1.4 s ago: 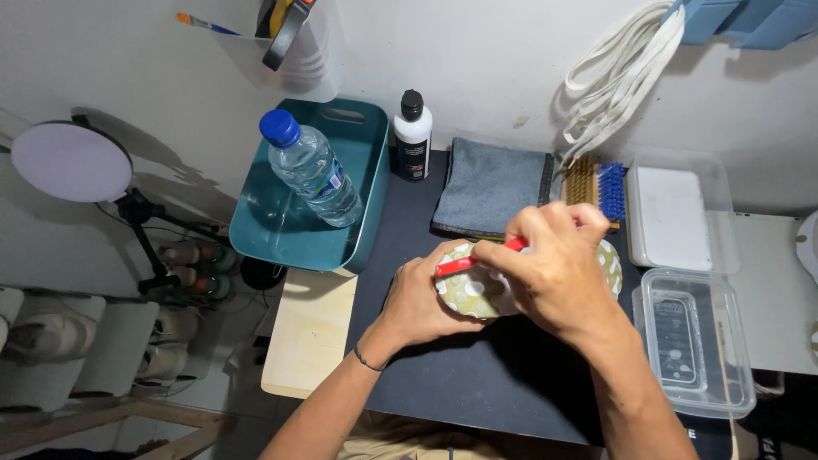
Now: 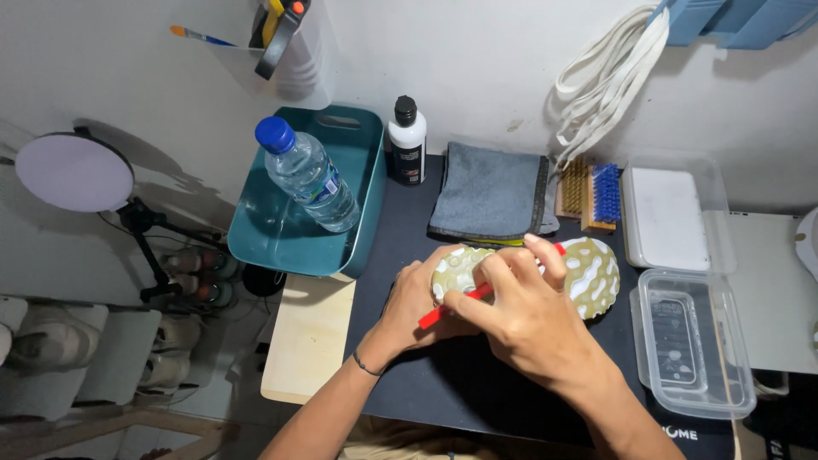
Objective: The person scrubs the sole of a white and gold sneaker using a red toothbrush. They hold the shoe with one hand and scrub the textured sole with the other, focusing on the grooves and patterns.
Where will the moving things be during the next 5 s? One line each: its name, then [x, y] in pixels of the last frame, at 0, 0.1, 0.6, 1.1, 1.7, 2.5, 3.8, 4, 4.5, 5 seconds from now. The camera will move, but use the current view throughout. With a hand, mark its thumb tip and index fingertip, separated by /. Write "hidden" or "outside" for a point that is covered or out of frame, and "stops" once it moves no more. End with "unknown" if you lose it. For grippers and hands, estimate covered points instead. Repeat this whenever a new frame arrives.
red toothbrush: [489, 289] [506, 272] [525, 282] [535, 288] [506, 302] [510, 262] [566, 263] [566, 267] [608, 267] [715, 254]
left hand: [482, 318]/[468, 254] [482, 323]/[463, 250] [485, 322]/[465, 249] [486, 327]/[463, 248] [485, 325]/[466, 253] [484, 331]/[470, 259] [487, 334]/[469, 257] [487, 333]/[470, 256] [486, 331]/[469, 253] [496, 334]/[474, 252]
right hand: [494, 292]/[454, 297] [514, 279]/[470, 280] [528, 282]/[488, 291] [532, 289]/[493, 295] [491, 307]/[469, 314] [483, 275]/[469, 269] [522, 264]/[525, 263] [525, 268]/[524, 268] [599, 273]/[588, 244] [726, 270]/[716, 247]

